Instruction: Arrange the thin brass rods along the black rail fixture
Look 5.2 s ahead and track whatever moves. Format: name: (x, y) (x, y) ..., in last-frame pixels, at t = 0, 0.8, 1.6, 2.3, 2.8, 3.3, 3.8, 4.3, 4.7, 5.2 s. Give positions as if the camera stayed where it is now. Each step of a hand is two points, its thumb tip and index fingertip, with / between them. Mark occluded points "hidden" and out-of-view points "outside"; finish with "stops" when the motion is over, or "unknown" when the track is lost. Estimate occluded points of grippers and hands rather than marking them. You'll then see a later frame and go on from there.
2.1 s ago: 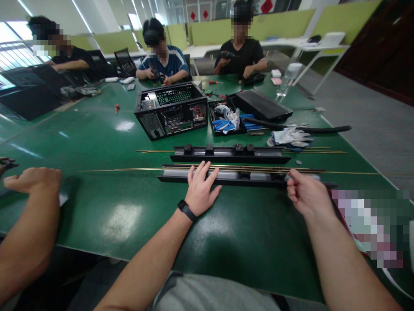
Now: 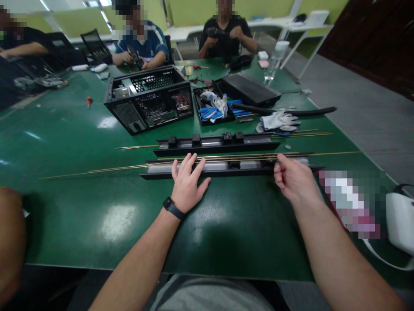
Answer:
right hand: (273, 151)/(283, 162) (274, 150)/(284, 163) (274, 151)/(283, 165) (273, 150)/(282, 162) (273, 151)/(282, 162) (273, 150)/(282, 161) (274, 151)/(282, 163) (275, 150)/(280, 164) (273, 151)/(282, 164) (289, 150)/(294, 162)

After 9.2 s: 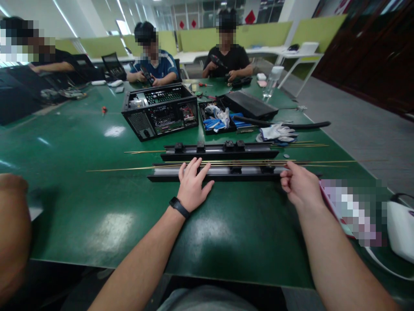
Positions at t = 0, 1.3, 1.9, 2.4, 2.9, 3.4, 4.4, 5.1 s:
right hand: (283, 158)/(289, 166) (289, 156)/(292, 166) (284, 156)/(288, 166) (288, 157)/(291, 166) (291, 160)/(292, 166) (288, 160)/(290, 167) (295, 162)/(294, 165) (299, 164)/(299, 166)

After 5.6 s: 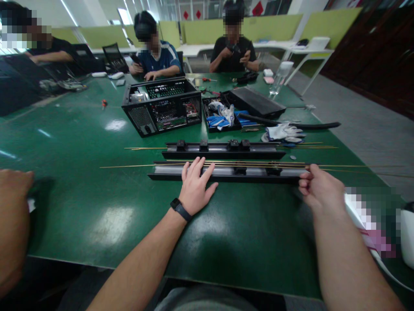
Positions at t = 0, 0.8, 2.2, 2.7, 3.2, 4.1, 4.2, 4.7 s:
right hand: (304, 162)/(309, 168) (296, 164)/(299, 170) (283, 158)/(288, 171) (285, 158)/(290, 172) (285, 159)/(291, 173) (285, 159)/(289, 172) (287, 158)/(289, 171) (283, 158)/(288, 170)

